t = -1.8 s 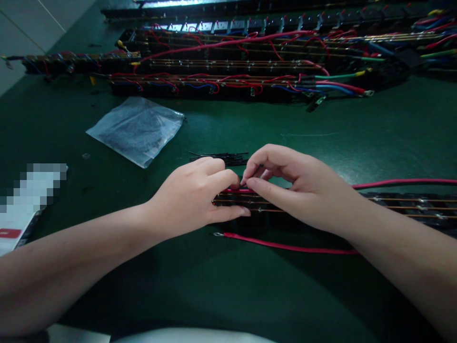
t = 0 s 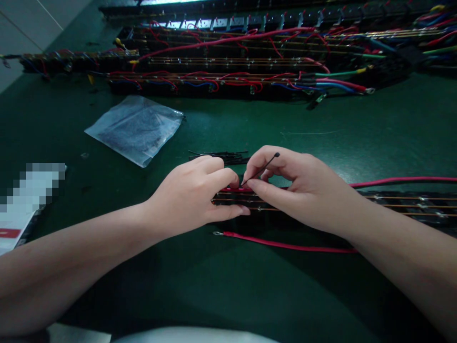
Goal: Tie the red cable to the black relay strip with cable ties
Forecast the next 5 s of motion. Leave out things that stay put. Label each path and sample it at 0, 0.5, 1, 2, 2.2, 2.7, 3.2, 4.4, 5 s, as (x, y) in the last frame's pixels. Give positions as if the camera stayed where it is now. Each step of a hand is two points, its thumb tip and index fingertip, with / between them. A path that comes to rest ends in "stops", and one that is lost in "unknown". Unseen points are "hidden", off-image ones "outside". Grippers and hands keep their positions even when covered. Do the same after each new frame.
black cable tie: (260, 171) (260, 171) (260, 171) (257, 179) (254, 184) (244, 197) stops
right hand: (253, 182)/(248, 181) (252, 182)/(249, 182) (253, 184)/(248, 184) (250, 189)/(243, 190) (250, 195)/(246, 197) (248, 198)/(246, 200) (249, 204)/(245, 203) (251, 201)/(244, 208) (250, 201)/(244, 209)

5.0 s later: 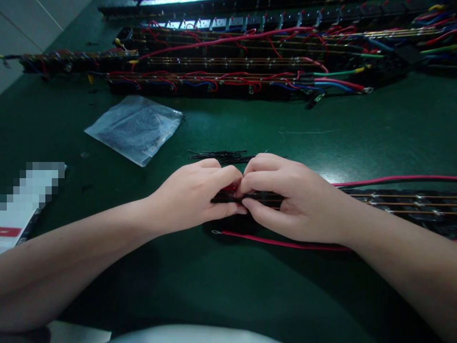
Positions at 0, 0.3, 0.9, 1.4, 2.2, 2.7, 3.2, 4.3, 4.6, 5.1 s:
left hand: (238, 201)/(232, 191) (238, 200)/(229, 192) (240, 204)/(231, 192) (239, 201)/(233, 191) (242, 203)/(234, 187) (242, 203)/(234, 191) (243, 202)/(233, 187) (242, 198)/(236, 178) (242, 198)/(227, 185) (244, 202)/(223, 191)
right hand: (247, 199)/(241, 207) (246, 197)/(241, 203) (251, 194)/(250, 199) (249, 200)/(245, 204) (245, 195)/(249, 203) (246, 199)/(251, 207) (246, 196)/(249, 204) (246, 197)/(248, 205) (246, 198)/(253, 207) (247, 199)/(254, 208)

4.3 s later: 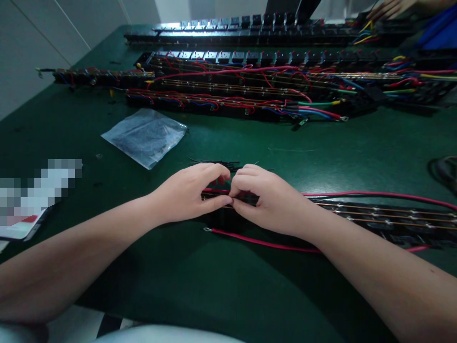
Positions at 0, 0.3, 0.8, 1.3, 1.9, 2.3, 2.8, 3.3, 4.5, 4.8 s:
black cable tie: (231, 197) (233, 200) (232, 201) (232, 202) (231, 196) (229, 191) stops
left hand: (230, 199)/(227, 184) (231, 200)/(220, 189) (232, 203)/(216, 194) (238, 190)/(221, 196) (225, 185)/(233, 189) (218, 185)/(231, 182) (218, 185)/(228, 184) (222, 184)/(227, 185) stops
right hand: (234, 199)/(235, 205) (234, 200)/(238, 207) (235, 201)/(239, 207) (236, 206)/(236, 211) (235, 205)/(241, 212) (236, 201)/(237, 208) (234, 197)/(232, 205) (234, 190)/(232, 189) stops

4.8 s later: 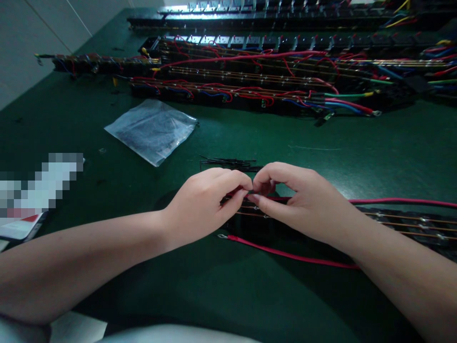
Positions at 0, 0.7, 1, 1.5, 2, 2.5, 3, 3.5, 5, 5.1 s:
black cable tie: (251, 192) (252, 191) (252, 191) (253, 191) (253, 192) (253, 190) (252, 188) (252, 188) (242, 188) (242, 187)
left hand: (243, 189)/(248, 189) (243, 189)/(247, 190) (244, 192)/(249, 191) (244, 191)/(250, 192) (246, 194)/(250, 193) (246, 191)/(250, 193) (246, 192)/(247, 194) (245, 190)/(249, 194) (240, 177)/(242, 180) (240, 176)/(242, 178)
right hand: (257, 196)/(256, 196) (262, 194)/(257, 194) (262, 193)/(256, 196) (261, 192)/(257, 195) (262, 191)/(257, 195) (259, 188)/(258, 194) (259, 187)/(258, 193) (261, 190)/(260, 191) (260, 190)/(246, 195) (260, 191)/(247, 195)

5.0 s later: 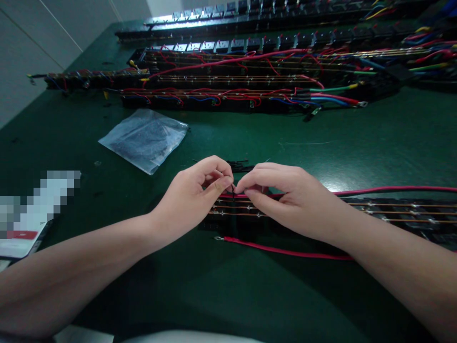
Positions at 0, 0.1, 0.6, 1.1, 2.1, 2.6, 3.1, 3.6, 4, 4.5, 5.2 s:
left hand: (230, 179)/(232, 181) (230, 178)/(232, 179) (230, 177)/(231, 179) (232, 183)/(233, 183) (226, 181)/(231, 184) (231, 186)/(234, 188) (227, 183)/(231, 187) (228, 180)/(231, 184) (227, 180)/(231, 182) (227, 180)/(230, 181) (231, 199)/(238, 196)
right hand: (250, 190)/(237, 195) (250, 190)/(238, 196) (249, 192)/(236, 197) (249, 192)/(237, 199) (249, 191)/(236, 199) (249, 192)/(239, 201) (238, 218)/(234, 198) (239, 220)/(237, 199) (239, 219)/(237, 197) stops

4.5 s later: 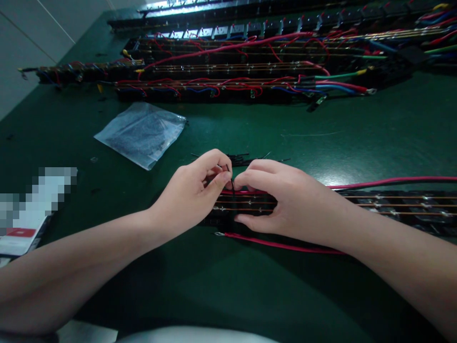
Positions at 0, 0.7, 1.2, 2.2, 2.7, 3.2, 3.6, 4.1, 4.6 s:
black cable tie: hidden hidden hidden (193, 168) (193, 173) stops
left hand: (227, 174)/(230, 175) (231, 194)/(239, 191) (208, 218)/(215, 205) (197, 209)/(192, 196) unknown
right hand: (241, 214)/(234, 193) (242, 212)/(242, 198) (242, 215)/(241, 198) (240, 216)/(219, 194) stops

